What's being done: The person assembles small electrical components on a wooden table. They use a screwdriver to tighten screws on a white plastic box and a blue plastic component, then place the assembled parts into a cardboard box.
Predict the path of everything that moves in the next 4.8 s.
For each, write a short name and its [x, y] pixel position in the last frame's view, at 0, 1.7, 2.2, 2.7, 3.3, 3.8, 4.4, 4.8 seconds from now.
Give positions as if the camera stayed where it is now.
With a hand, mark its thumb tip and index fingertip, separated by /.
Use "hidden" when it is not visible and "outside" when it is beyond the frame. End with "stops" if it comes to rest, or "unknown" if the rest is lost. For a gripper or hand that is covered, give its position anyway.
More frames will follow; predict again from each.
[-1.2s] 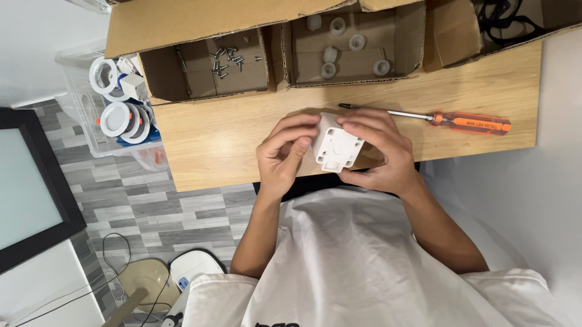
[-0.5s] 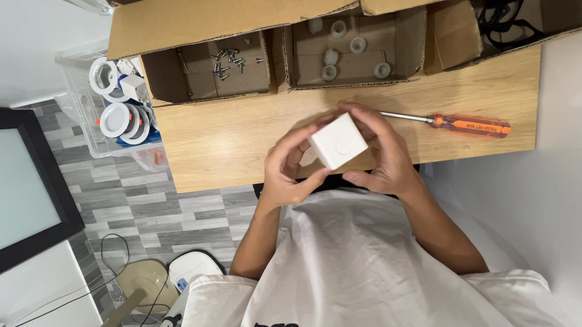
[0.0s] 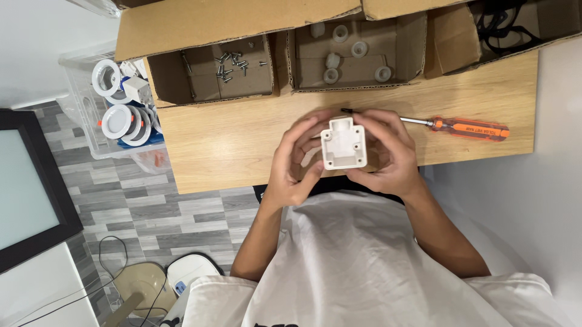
white plastic housing box: [344, 145] outside stops
left hand: [325, 159]/[319, 115] [321, 157]/[321, 139] [324, 157]/[325, 141] [367, 222]/[374, 222] [345, 200]/[345, 188] [351, 210]/[343, 206] [345, 192]/[338, 186] [339, 195]/[341, 189]

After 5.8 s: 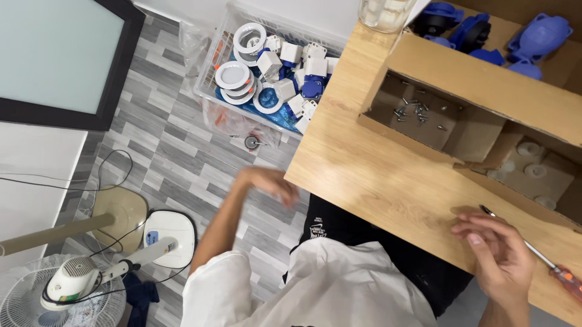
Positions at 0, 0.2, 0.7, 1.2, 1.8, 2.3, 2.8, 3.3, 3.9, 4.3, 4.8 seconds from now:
white socket box with blue lid: [269, 64] [269, 64] [273, 65] [279, 66] [358, 168] [453, 231] [454, 235] [450, 230] [453, 232] [453, 232] [453, 244]
white plastic threaded cap: hidden hidden hidden hidden [359, 171] [455, 234] [472, 243] [460, 238] [467, 242] [469, 244] [470, 251]
left hand: [293, 198]/[289, 203] [271, 108]/[273, 110] [275, 72]/[272, 50] [280, 67]/[267, 61] [373, 194]/[367, 146] [466, 255]/[472, 216] [468, 262]/[494, 239] [481, 257]/[483, 243] [467, 255]/[468, 246] [468, 253]/[484, 241] [470, 259]/[493, 256]
right hand: [470, 236]/[472, 222] [471, 234]/[473, 221] [476, 230]/[474, 218] [475, 229]/[474, 216] [467, 240]/[468, 223] [436, 252]/[472, 216] [437, 244]/[469, 216] stops

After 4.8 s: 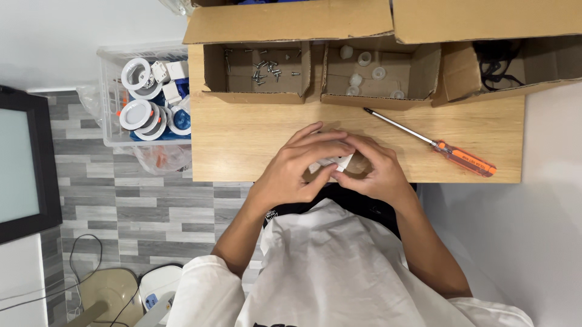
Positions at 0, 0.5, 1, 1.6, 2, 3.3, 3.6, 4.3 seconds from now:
white socket box with blue lid: [335, 161] [335, 162] [333, 163] [334, 157] [336, 162] [331, 153] [333, 161] [309, 148]
white plastic threaded cap: [339, 159] hidden hidden [339, 155] [337, 157] hidden [342, 79] [342, 79]
left hand: [338, 165]/[349, 152] [344, 167]/[355, 154] [342, 168]/[354, 157] [351, 172]/[353, 151] [344, 164]/[353, 158] [330, 85]/[367, 82] [352, 159]/[361, 154] [309, 173]/[329, 130]
right hand: [333, 170]/[340, 136] [333, 171]/[341, 139] [333, 173]/[344, 137] [333, 174]/[341, 140] [330, 174]/[339, 138] [332, 174]/[338, 137] [343, 184]/[357, 140] [442, 160]/[457, 146]

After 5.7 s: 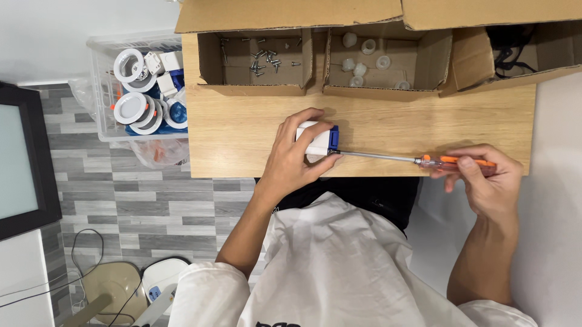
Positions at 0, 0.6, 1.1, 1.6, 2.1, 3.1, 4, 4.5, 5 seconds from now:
right hand: [460, 158]/[449, 156] [440, 173]/[446, 156] [448, 159]/[444, 152] [449, 165]/[446, 151] [444, 172]/[453, 161] [443, 171]/[444, 163] [439, 180]/[449, 170] [442, 175]/[448, 165] [452, 165]/[444, 167]

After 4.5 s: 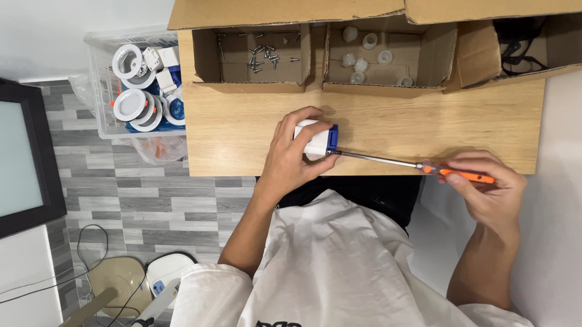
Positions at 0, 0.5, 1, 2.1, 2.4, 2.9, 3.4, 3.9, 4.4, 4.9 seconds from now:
orange-handled screwdriver: [418, 166] [418, 169] [418, 168] [419, 166] [420, 168] [430, 171] [445, 175] [453, 167] [464, 167] [444, 157]
left hand: [336, 153]/[329, 125] [336, 152]/[329, 125] [335, 152]/[329, 125] [336, 153]/[329, 125] [336, 153]/[329, 126] [344, 162]/[338, 143] [323, 146]/[322, 146] [271, 74]/[259, 82] [341, 159]/[323, 124] [341, 149]/[332, 135]
right hand: [446, 174]/[452, 164] [457, 164]/[448, 166] [453, 170]/[451, 162] [453, 174]/[452, 157] [447, 180]/[457, 172] [455, 191]/[469, 187] [473, 193]/[491, 193] [499, 172]/[488, 162] [517, 167]/[502, 162] [498, 163]/[492, 157]

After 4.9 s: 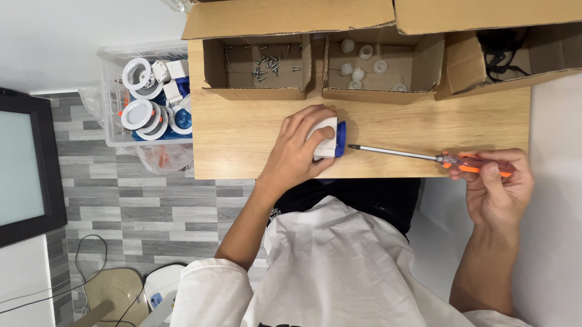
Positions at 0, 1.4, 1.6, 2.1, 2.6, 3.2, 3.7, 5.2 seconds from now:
orange-handled screwdriver: [438, 159] [422, 162] [422, 162] [418, 166] [420, 165] [421, 162] [421, 164] [420, 167]
left hand: [339, 150]/[330, 136] [347, 158]/[346, 131] stops
right hand: [489, 163]/[483, 158] [466, 156]/[457, 170] [457, 170]/[459, 162] [457, 159]/[445, 163] [447, 179]/[450, 163] [451, 174]/[453, 158] [446, 177]/[457, 163] [459, 164]/[449, 163]

